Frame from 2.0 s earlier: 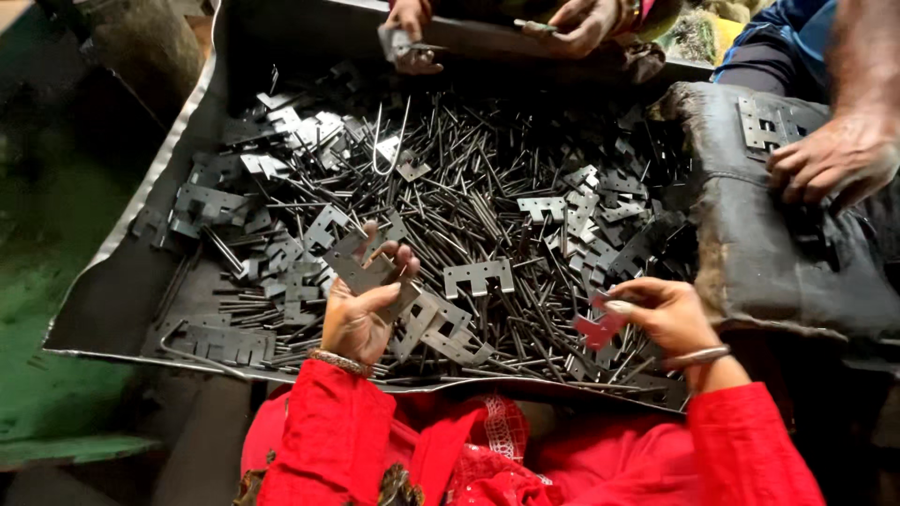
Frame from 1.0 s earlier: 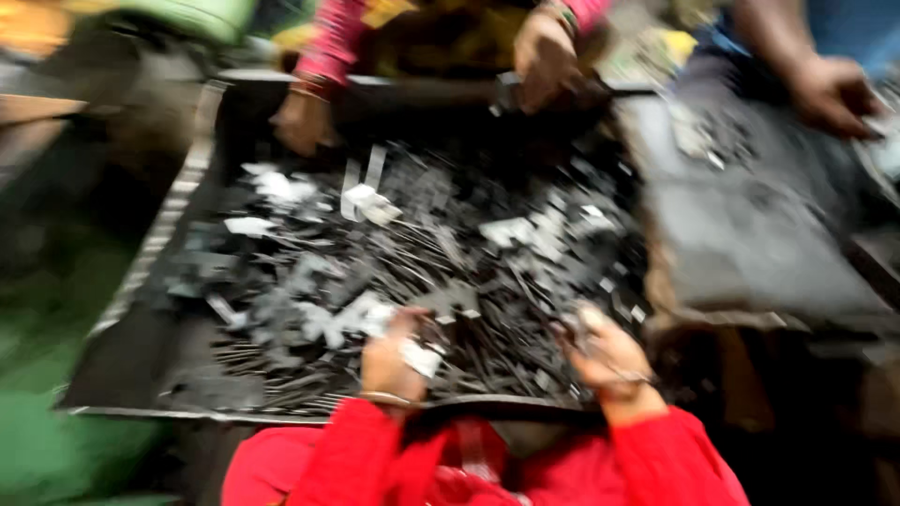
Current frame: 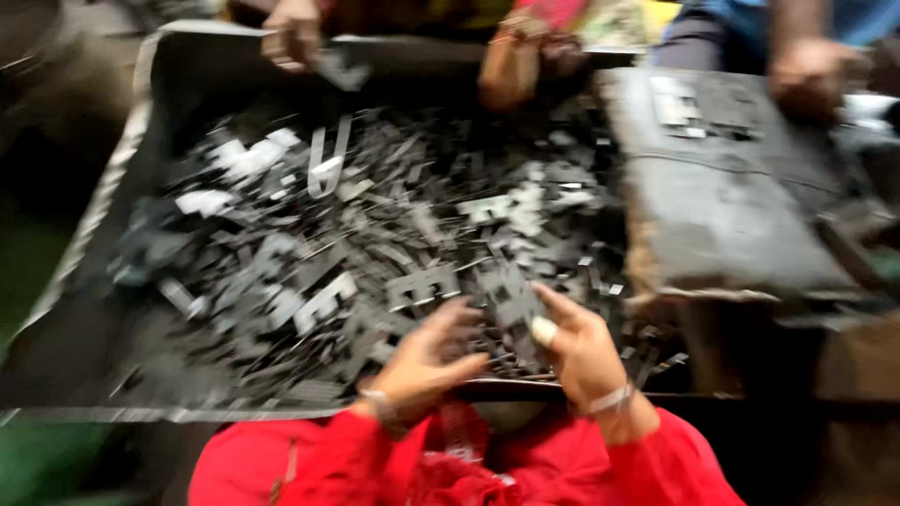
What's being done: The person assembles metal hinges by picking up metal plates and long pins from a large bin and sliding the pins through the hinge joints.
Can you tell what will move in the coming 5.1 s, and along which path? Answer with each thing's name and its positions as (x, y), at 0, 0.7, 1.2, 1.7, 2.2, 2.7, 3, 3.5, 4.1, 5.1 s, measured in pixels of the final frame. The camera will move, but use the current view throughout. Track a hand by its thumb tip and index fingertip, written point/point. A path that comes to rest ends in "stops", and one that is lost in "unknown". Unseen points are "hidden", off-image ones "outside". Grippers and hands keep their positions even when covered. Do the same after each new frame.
notched steel hinge plate: (501, 298) (740, 197) stops
notched steel hinge plate: (517, 292) (753, 197) stops
notched steel hinge plate: hidden (417, 330) (262, 265) (400, 261) (454, 360) (507, 304) (686, 238) (771, 191) (789, 206) (789, 206)
notched steel hinge plate: hidden hidden hidden (549, 314) (478, 343) (526, 299) (709, 238) (786, 190) (806, 204) (806, 204)
notched steel hinge plate: hidden hidden (405, 301) (405, 301) (405, 301) (405, 301) (405, 301) (425, 292) (319, 287) (462, 340)
left hand: (465, 363)/(452, 302) (391, 324)/(396, 311) (229, 262)/(236, 233) (391, 262)/(396, 255) (440, 319)/(474, 314) (446, 318)/(459, 290) (384, 311)/(349, 275) (409, 303)/(401, 292) (275, 259)/(308, 239) (460, 313)/(485, 308)
right hand: (541, 326)/(537, 286) (588, 272)/(590, 257) (577, 278)/(585, 277) (562, 293)/(550, 286) (503, 374)/(473, 352) (527, 326)/(523, 283) (690, 273)/(699, 220) (761, 215)/(761, 169) (592, 313)/(597, 275) (509, 332)/(504, 288)

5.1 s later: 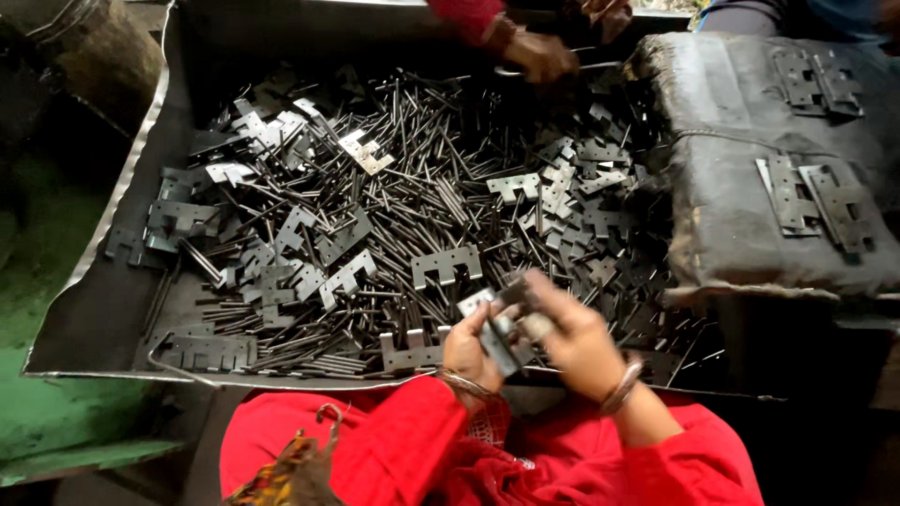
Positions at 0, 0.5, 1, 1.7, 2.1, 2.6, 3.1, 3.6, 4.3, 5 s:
notched steel hinge plate: (489, 332) (711, 237) (760, 172) (774, 163) (774, 163) (774, 163) (774, 163) (774, 163) hidden hidden
notched steel hinge plate: (517, 302) (728, 238) (779, 171) (794, 167) (794, 167) (794, 167) (794, 167) (794, 167) hidden hidden
notched steel hinge plate: (412, 351) (444, 340) (434, 306) (493, 319) (433, 276) (473, 337) (529, 272) (896, 167) (891, 206) (891, 206)
notched steel hinge plate: hidden hidden hidden hidden (587, 271) (512, 329) (546, 269) outside outside outside
notched steel hinge plate: (446, 266) (446, 266) (446, 266) (446, 266) (446, 266) (446, 266) (446, 266) (458, 270) (420, 269) (352, 293)
left hand: (483, 298)/(509, 294) (430, 349)/(427, 299) (424, 312)/(425, 294) (469, 322)/(474, 321) (445, 285)/(450, 283) (476, 316)/(490, 300) (472, 278)/(502, 272) (452, 286)/(448, 244) (407, 258)/(400, 246) (305, 247)/(340, 233)
right hand: (533, 320)/(531, 275) (698, 251)/(686, 219) (728, 202)/(732, 159) (641, 288)/(646, 268) (601, 273)/(603, 244) (542, 326)/(528, 305) (537, 316)/(525, 269) (869, 211)/(894, 168) (761, 174)/(764, 166) (692, 327)/(676, 312)

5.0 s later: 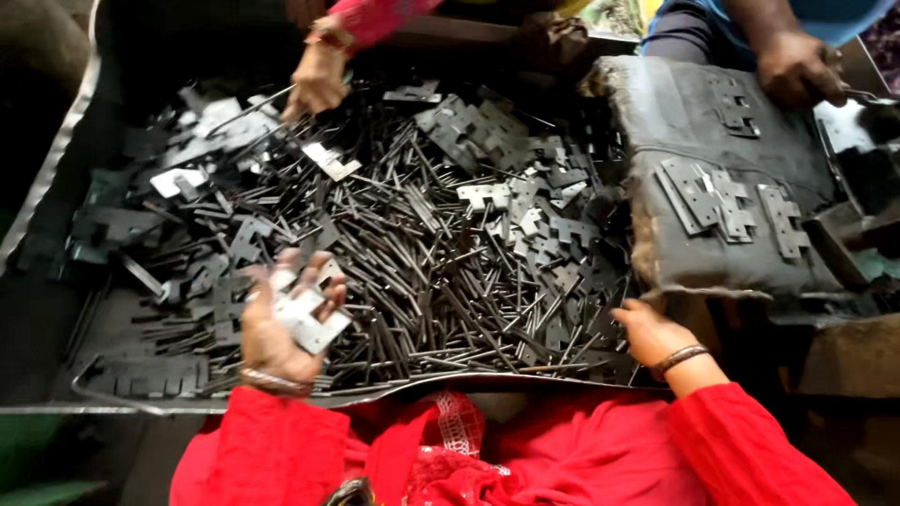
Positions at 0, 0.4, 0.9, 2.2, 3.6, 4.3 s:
notched steel hinge plate: (309, 315) (417, 302) (385, 292) (734, 178) (720, 180) (720, 180)
notched steel hinge plate: hidden hidden (563, 336) (750, 179) (731, 177) (731, 177)
notched steel hinge plate: hidden hidden hidden (327, 269) (305, 294) (433, 322)
notched steel hinge plate: hidden hidden hidden hidden (577, 346) (540, 313)
left hand: (257, 268)/(295, 252) (432, 317)/(406, 304) (410, 274)/(409, 268) (342, 282)/(308, 258) (343, 297)/(343, 259) (426, 311)/(431, 306)
right hand: (630, 331)/(616, 318) (599, 354)/(595, 344) (573, 319)/(582, 300) (737, 215)/(761, 181) (599, 355)/(593, 343) (554, 306)/(541, 293)

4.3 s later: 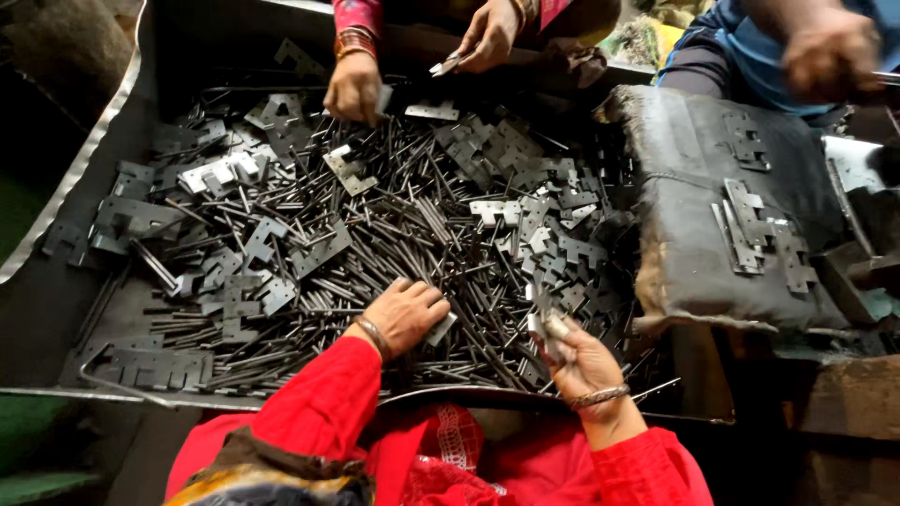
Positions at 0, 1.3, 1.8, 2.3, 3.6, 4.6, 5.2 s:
U-shaped metal tongs: (120, 382) hidden hidden hidden (217, 188) (251, 272) (269, 186)
notched steel hinge plate: (440, 327) (635, 244) hidden hidden hidden hidden hidden
notched steel hinge plate: (546, 326) (654, 242) hidden hidden hidden hidden hidden
left hand: (434, 316)/(440, 312) (459, 354)/(442, 305) (405, 293)/(377, 262) (154, 384)/(165, 372) (148, 306)/(96, 300) (142, 302)/(92, 297) (137, 296)/(88, 291)
right hand: (560, 320)/(548, 306) (656, 263)/(667, 230) unknown

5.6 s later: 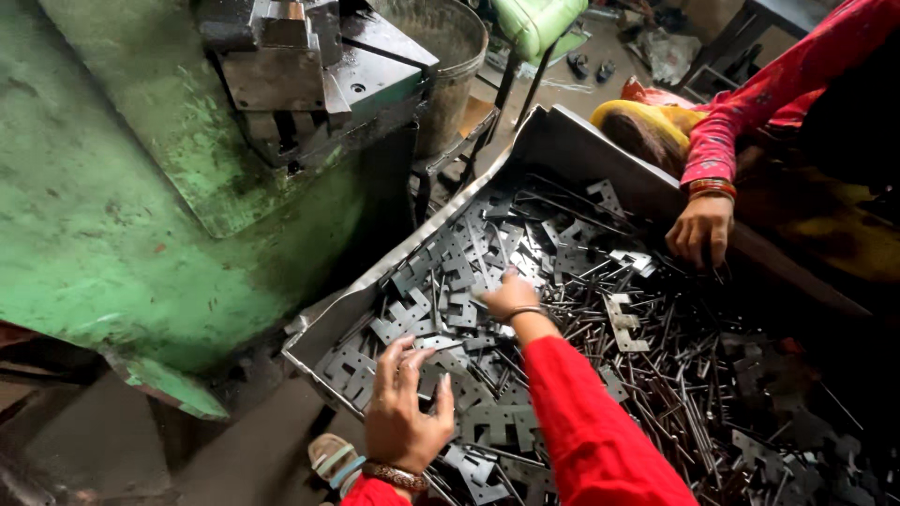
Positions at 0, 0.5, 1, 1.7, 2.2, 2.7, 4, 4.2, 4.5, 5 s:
U-shaped metal tongs: (492, 260) (536, 365) (695, 485) (442, 363) (465, 360) (661, 412) outside outside outside outside
left hand: (443, 379)/(426, 350) (449, 391)/(420, 356) (454, 387)/(423, 353) (410, 384)/(409, 362) (426, 382)/(413, 358) (427, 374)/(413, 353) (523, 457)/(531, 428) (536, 467)/(545, 444) (534, 472)/(547, 450) (557, 491)/(563, 457)
right hand: (480, 300)/(519, 269) (599, 409)/(576, 349) outside/(768, 496) (466, 414)/(456, 352) (511, 424)/(483, 359) (716, 488)/(700, 400) outside outside outside outside

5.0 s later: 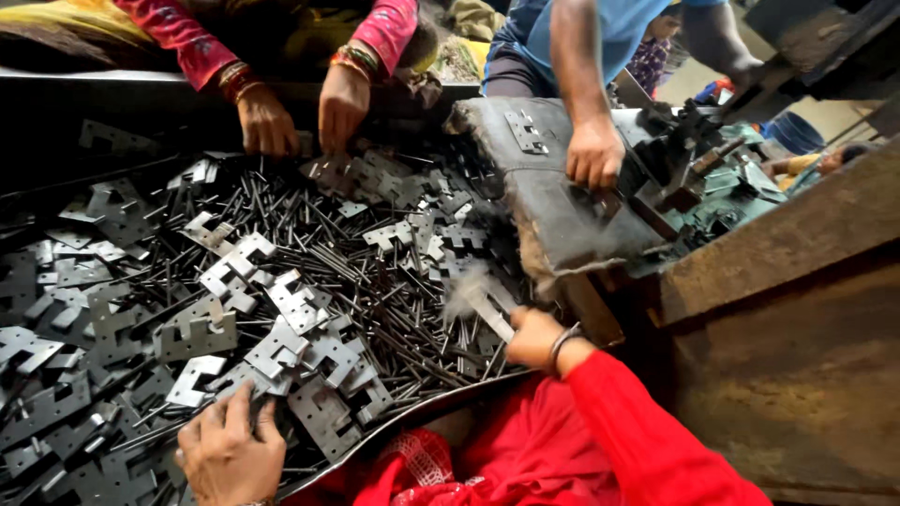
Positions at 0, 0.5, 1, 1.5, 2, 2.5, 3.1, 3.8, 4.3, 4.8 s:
U-shaped metal tongs: (489, 306) (521, 274) (515, 295) (503, 273) (491, 310) (401, 336) (483, 298) (449, 279) (452, 280) (438, 267)
left hand: (268, 411)/(246, 386) (280, 413)/(250, 382) (284, 411)/(251, 380) (292, 410)/(259, 375) (281, 417)/(250, 386) (266, 417)/(230, 386) (279, 400)/(239, 366) (271, 420)/(236, 389) (272, 417)/(240, 388) (266, 429)/(238, 399)
right hand: (509, 357)/(513, 335) (508, 302)/(532, 301) (533, 336)/(545, 324) (507, 318)/(553, 271) (479, 322)/(489, 313) (413, 321)/(414, 312) (476, 300)/(482, 283) (453, 287)/(457, 271) (436, 294)/(452, 282) (432, 274)/(447, 260)

